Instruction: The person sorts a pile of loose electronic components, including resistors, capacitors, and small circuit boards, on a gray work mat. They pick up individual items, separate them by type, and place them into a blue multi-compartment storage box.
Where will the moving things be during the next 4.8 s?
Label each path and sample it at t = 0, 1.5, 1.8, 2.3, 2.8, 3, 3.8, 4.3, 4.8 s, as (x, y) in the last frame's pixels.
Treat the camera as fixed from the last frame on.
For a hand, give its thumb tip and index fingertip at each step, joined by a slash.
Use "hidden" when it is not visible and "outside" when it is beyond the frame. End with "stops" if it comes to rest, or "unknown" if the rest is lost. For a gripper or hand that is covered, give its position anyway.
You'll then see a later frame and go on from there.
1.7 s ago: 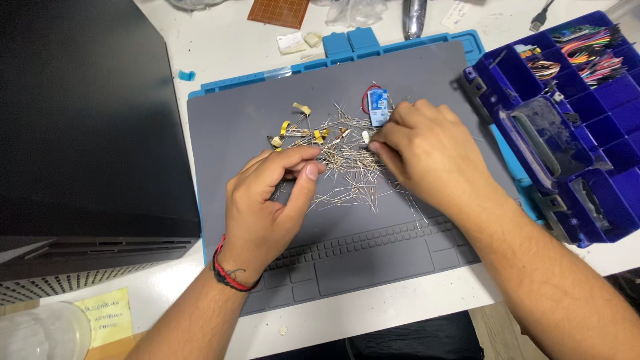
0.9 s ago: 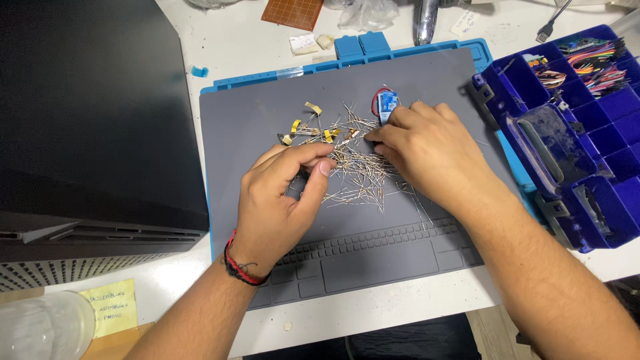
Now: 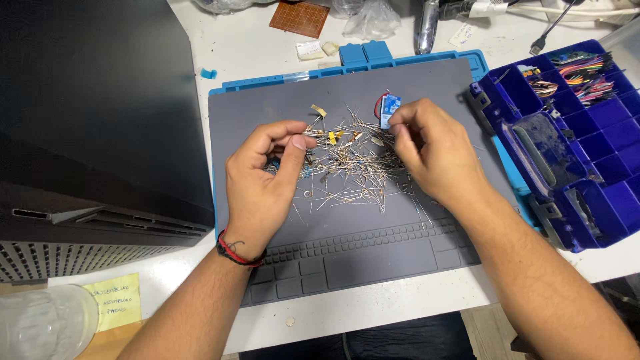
small teal circuit board: (274, 164) hidden hidden (310, 153) (336, 158) (342, 155) hidden hidden hidden
left hand: (299, 138)/(304, 129) (253, 149)/(280, 115) (279, 150)/(293, 131) (295, 138)/(298, 134) (322, 151)/(326, 145) (331, 159)/(339, 152) (291, 151)/(294, 152) (281, 159)/(285, 135) (257, 141)/(271, 124)
right hand: (401, 131)/(397, 126) (544, 125)/(529, 123) (363, 140)/(362, 142) (370, 138)/(362, 137) (340, 165)/(338, 130) (347, 165)/(348, 139) (379, 134)/(387, 129) (379, 133)/(384, 128) (382, 133)/(393, 126)

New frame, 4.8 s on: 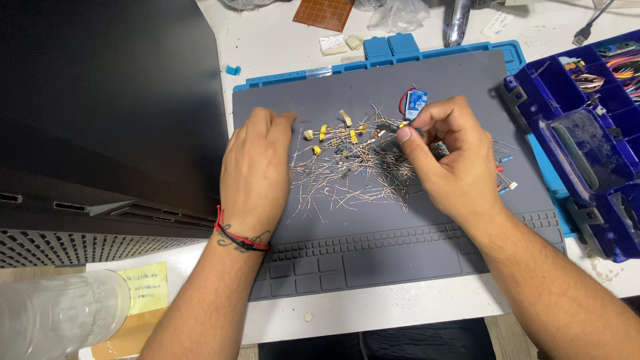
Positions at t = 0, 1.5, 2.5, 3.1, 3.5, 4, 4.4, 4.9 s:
small teal circuit board: hidden hidden (301, 108) (306, 110) (315, 115) (343, 130) (364, 144) (355, 153)
left hand: (277, 138)/(291, 121) (352, 169)/(370, 158) (301, 124)/(304, 113) (307, 125)/(310, 115) (314, 128)/(316, 117) (339, 148)/(343, 132) (348, 159)/(360, 143) (350, 163)/(349, 148)
right hand: (404, 131)/(417, 124) (355, 163)/(362, 157) (355, 173)/(358, 166) (353, 177)/(360, 175) (363, 156)/(362, 155) (362, 158)/(359, 139) (364, 159)/(372, 141) (367, 165)/(361, 143)

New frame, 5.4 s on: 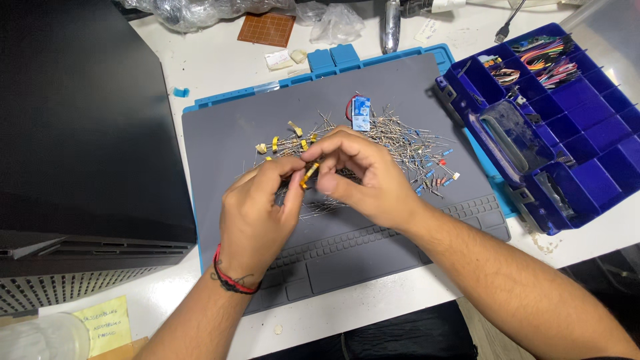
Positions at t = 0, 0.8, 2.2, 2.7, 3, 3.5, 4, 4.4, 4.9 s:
small teal circuit board: (309, 175) (315, 177) (485, 60) hidden hidden hidden (463, 88) stops
left hand: (295, 173)/(301, 168) (303, 175)/(306, 168) (321, 184)/(318, 167) (303, 174)/(301, 158) (276, 159)/(273, 147) (243, 143)/(225, 122) (276, 182)/(275, 184) (275, 207)/(274, 206) (275, 190)/(271, 200)
right hand: (315, 181)/(307, 156) (314, 206)/(310, 157) (488, 72)/(487, 60) (473, 82)/(484, 65) (472, 79)/(473, 70) (471, 86)/(474, 60) (342, 163)/(338, 156) (297, 167)/(301, 166) (293, 164)/(295, 164)

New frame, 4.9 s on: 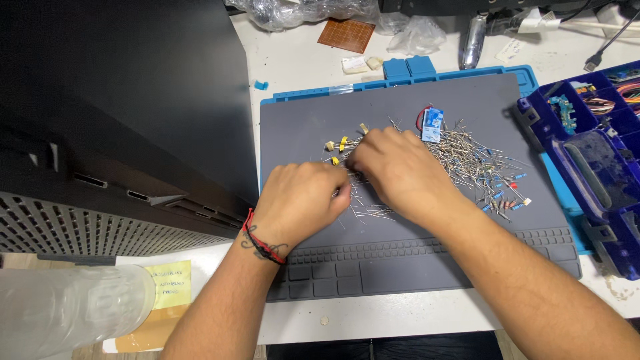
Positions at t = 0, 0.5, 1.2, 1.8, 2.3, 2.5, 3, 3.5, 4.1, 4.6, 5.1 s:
left hand: (341, 189)/(335, 198) (354, 164)/(361, 161) (332, 137)/(336, 138) (344, 142)/(339, 133) (340, 138)/(340, 127) (338, 138)/(342, 129) (340, 143)/(343, 133) (362, 161)/(364, 149) (347, 140)/(355, 140) (352, 146)/(357, 150) (342, 138)/(346, 142)
right hand: (360, 166)/(361, 167) (373, 156)/(368, 153) (367, 170)/(365, 159) (370, 166)/(370, 156) (368, 166)/(370, 154) (367, 162)/(370, 155) (373, 149)/(364, 148) (366, 161)/(369, 145) (382, 158)/(379, 154) (577, 116)/(578, 103) (554, 114)/(554, 88)

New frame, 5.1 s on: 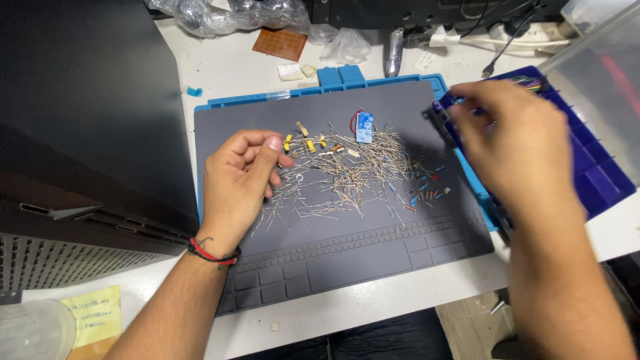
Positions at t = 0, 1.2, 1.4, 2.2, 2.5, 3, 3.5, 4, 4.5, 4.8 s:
pile of loose resistors: (360, 170) (366, 168) (356, 168) (330, 169) (332, 178) stops
blue rectangular module: (364, 127) (364, 127) (361, 121) (337, 112) stops
dark component with red wires: (354, 121) (354, 121) (350, 117) (328, 105) stops
small white component: (353, 152) (353, 152) (353, 152) (353, 152) (353, 152) (332, 147) (330, 149) (337, 141) hidden hidden
yellow-taped resistor bundle: (299, 143) (299, 143) (299, 143) (291, 146) (286, 146) (287, 145) (287, 146) (291, 153) stops
left hand: (278, 140)/(283, 144) (292, 163)/(281, 132) (296, 166)/(287, 136) (317, 199)/(324, 171) (313, 194)/(308, 180) (273, 162)/(278, 153) (279, 166)/(277, 144) (285, 166)/(283, 149) (290, 161)/(288, 142) (289, 158)/(289, 141)
right hand: (457, 112)/(454, 90) (416, 205)/(421, 174) (371, 206)/(387, 160) (337, 177)/(331, 160) (354, 162)/(359, 155) (344, 152)/(349, 149) (340, 154)/(340, 150) (343, 148)/(344, 142) (356, 140)/(348, 134) (351, 148)/(344, 148)

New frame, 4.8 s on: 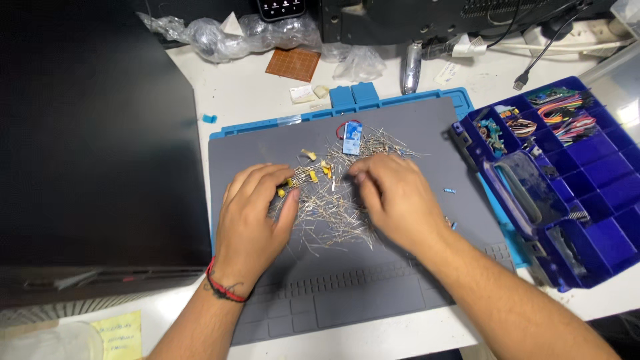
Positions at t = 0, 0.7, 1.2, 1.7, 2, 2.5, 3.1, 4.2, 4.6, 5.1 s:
blue rectangular module: (352, 138) (352, 138) (352, 138) (352, 138) (352, 138) (352, 138) (352, 138) (365, 151) (361, 152) (355, 152)
dark component with red wires: (340, 130) (340, 130) (340, 130) (340, 130) (340, 130) (340, 130) (340, 130) (345, 140) (353, 145) (318, 194)
left hand: (295, 191)/(295, 174) (288, 192)/(281, 177) (295, 194)/(290, 182) (307, 201)/(304, 191) (305, 201)/(301, 190) (305, 202)/(302, 191) (302, 202)/(300, 194) (308, 205)/(308, 198) (309, 205)/(310, 199) (320, 208)/(310, 182)
right hand: (360, 178)/(353, 177) (342, 197)/(324, 189) (536, 151)/(530, 135) (570, 143)/(570, 139) (587, 157)/(587, 153) (602, 161)/(586, 144) (365, 156)/(364, 130) (359, 155)/(350, 130) (358, 145)/(354, 139) (327, 192)/(328, 185)

